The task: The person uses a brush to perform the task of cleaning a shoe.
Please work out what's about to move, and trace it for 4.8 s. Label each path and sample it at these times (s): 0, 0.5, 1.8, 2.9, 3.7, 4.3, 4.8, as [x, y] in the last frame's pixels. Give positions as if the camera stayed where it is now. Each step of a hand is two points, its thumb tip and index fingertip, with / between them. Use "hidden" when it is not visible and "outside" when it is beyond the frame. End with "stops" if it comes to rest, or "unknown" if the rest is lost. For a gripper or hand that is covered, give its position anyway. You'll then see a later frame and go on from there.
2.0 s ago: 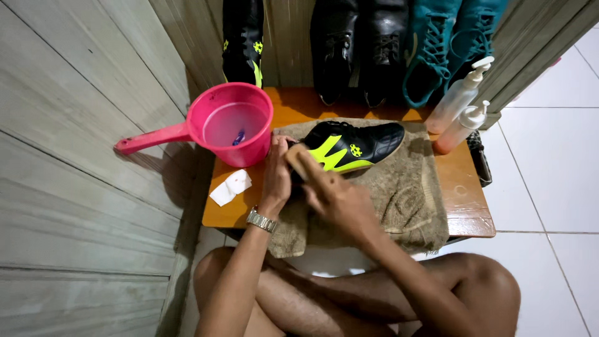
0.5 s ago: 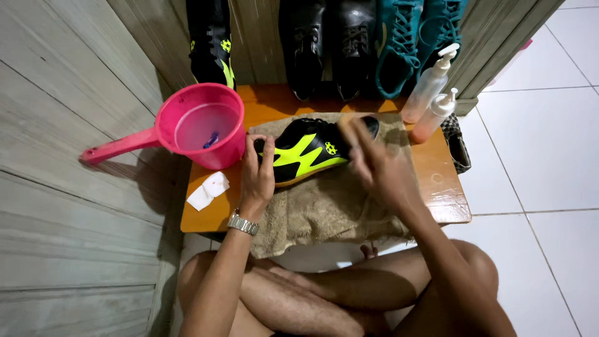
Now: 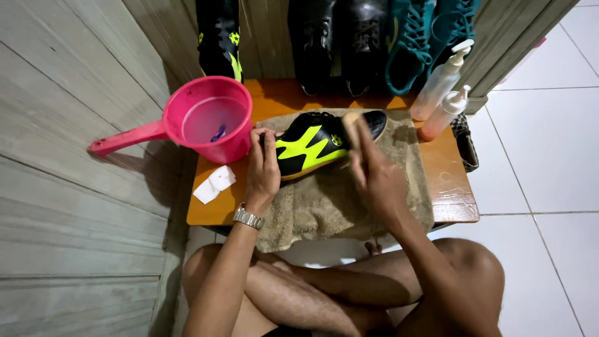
wooden shoe brush: [358, 135] [288, 164] [380, 116] [344, 148] [323, 142] [364, 141] [364, 143]
right hand: [352, 158]/[356, 122] [283, 189]/[278, 153] [372, 127]/[365, 96] [336, 175]/[341, 136] [317, 168]/[317, 133] [359, 162]/[358, 125] [362, 163]/[356, 128]

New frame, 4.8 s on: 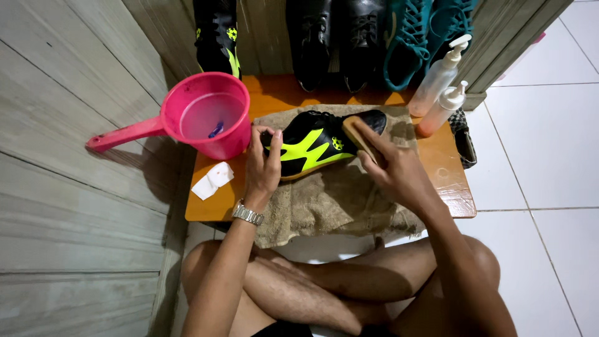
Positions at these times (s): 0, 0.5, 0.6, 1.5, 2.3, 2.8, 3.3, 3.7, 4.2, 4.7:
wooden shoe brush: [362, 138] [386, 116] [364, 132] [364, 135] [309, 147] [335, 154] [370, 132] [386, 126] [370, 128] [374, 130]
left hand: [278, 132]/[275, 137] [279, 132]/[277, 136] [277, 131]/[276, 136] [278, 131]/[275, 135] [262, 128]/[275, 134] [279, 131]/[274, 135] [281, 132]/[276, 135] [280, 133]/[275, 137] [277, 131]/[275, 135] [276, 129]/[275, 133]
right hand: [360, 158]/[354, 123] [369, 131]/[373, 97] [368, 139]/[371, 104] [357, 156]/[365, 121] [304, 171]/[299, 139] [330, 181]/[328, 146] [361, 154]/[364, 116] [372, 143]/[378, 106] [379, 134]/[386, 101] [361, 151]/[372, 111]

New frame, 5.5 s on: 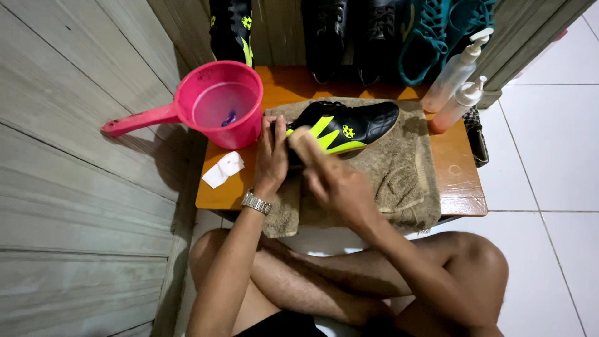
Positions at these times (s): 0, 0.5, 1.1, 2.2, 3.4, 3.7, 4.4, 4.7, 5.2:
black and neon yellow shoe: [339, 129] [335, 132] [335, 133] [336, 140] [339, 143] [345, 146] [349, 138] [349, 136] [345, 138]
wooden shoe brush: [308, 150] [387, 126] [397, 117] [378, 130] [385, 124] [388, 120] [398, 113] [397, 110] [336, 139]
left hand: [278, 119]/[283, 124] [293, 121]/[287, 127] [292, 121]/[287, 126] [301, 134]/[291, 133] [308, 154]/[297, 141] [322, 158]/[308, 136] [309, 166]/[310, 126] [305, 149]/[290, 108] [308, 173]/[291, 126]
right hand: [305, 174]/[304, 139] [376, 147]/[378, 111] [385, 136]/[390, 99] [368, 151]/[374, 115] [376, 140]/[374, 108] [381, 134]/[384, 102] [388, 130]/[396, 93] [388, 130]/[397, 93] [337, 167]/[329, 133]

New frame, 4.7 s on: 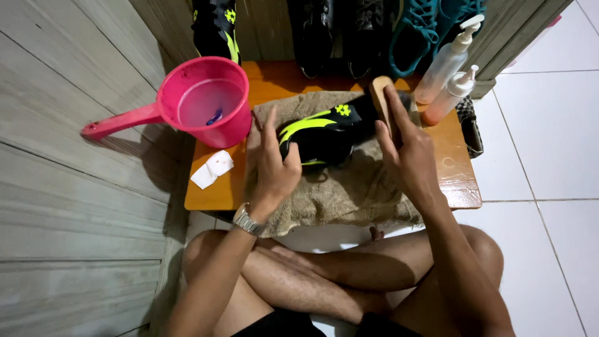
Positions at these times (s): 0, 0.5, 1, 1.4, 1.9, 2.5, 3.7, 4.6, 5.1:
wooden shoe brush: [387, 104] [325, 135] [334, 120] [337, 134] [363, 117] [355, 122] [356, 105] [399, 101] [371, 112]
left hand: [294, 146]/[277, 104] [299, 171]/[279, 123] [296, 164]/[276, 123] [294, 163]/[276, 125] [301, 159]/[279, 124] [308, 155]/[274, 123] [311, 155]/[272, 117] [312, 154]/[277, 121] [311, 154]/[279, 122]
right hand: [378, 124]/[386, 85] [326, 164]/[318, 129] [324, 141]/[318, 104] [339, 164]/[334, 128] [361, 140]/[359, 104] [350, 153]/[351, 118] [353, 130]/[348, 92] [386, 121]/[398, 88] [362, 136]/[370, 101]

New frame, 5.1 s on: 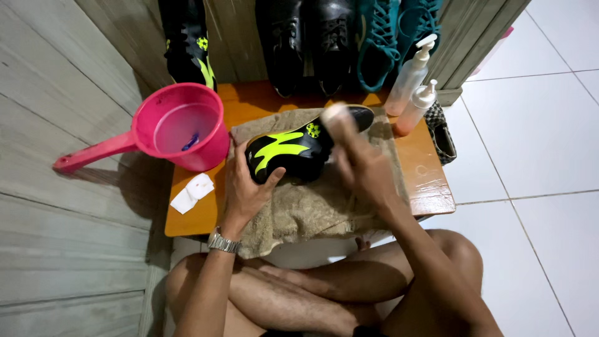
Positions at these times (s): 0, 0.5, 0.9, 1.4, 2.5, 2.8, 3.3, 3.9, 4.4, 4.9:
wooden shoe brush: [342, 126] [352, 119] [359, 110] [352, 118] [329, 138] [347, 125] [346, 124] [337, 129] [368, 118] [362, 125]
right hand: [335, 150]/[339, 117] [350, 145]/[351, 114] [353, 134]/[356, 103] [346, 144]/[353, 109] [326, 165]/[324, 131] [340, 147]/[344, 113] [342, 151]/[343, 118] [330, 155]/[332, 122] [359, 137]/[368, 105] [353, 147]/[360, 114]

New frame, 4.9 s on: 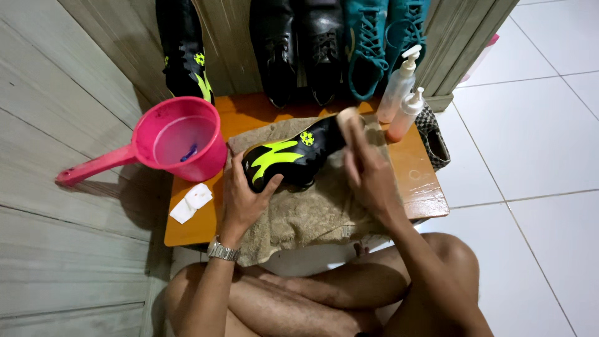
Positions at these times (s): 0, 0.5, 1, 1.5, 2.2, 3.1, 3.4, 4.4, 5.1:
wooden shoe brush: [353, 131] [342, 125] [356, 125] [354, 146] [322, 155] [319, 155] [329, 153] [338, 144] [328, 153]
left hand: [283, 176]/[251, 152] [297, 188]/[250, 138] [263, 161]/[253, 151] [251, 153]/[254, 146] [246, 151]/[254, 140] [244, 152]/[254, 142] [242, 151]/[253, 141] [244, 154]/[255, 144] [254, 156]/[257, 147]
right hand: [345, 153]/[350, 121] [339, 146]/[340, 113] [355, 142]/[365, 110] [347, 171]/[355, 134] [316, 179]/[323, 144] [310, 179]/[313, 147] [323, 177]/[325, 147] [331, 167]/[337, 133] [328, 174]/[324, 141]

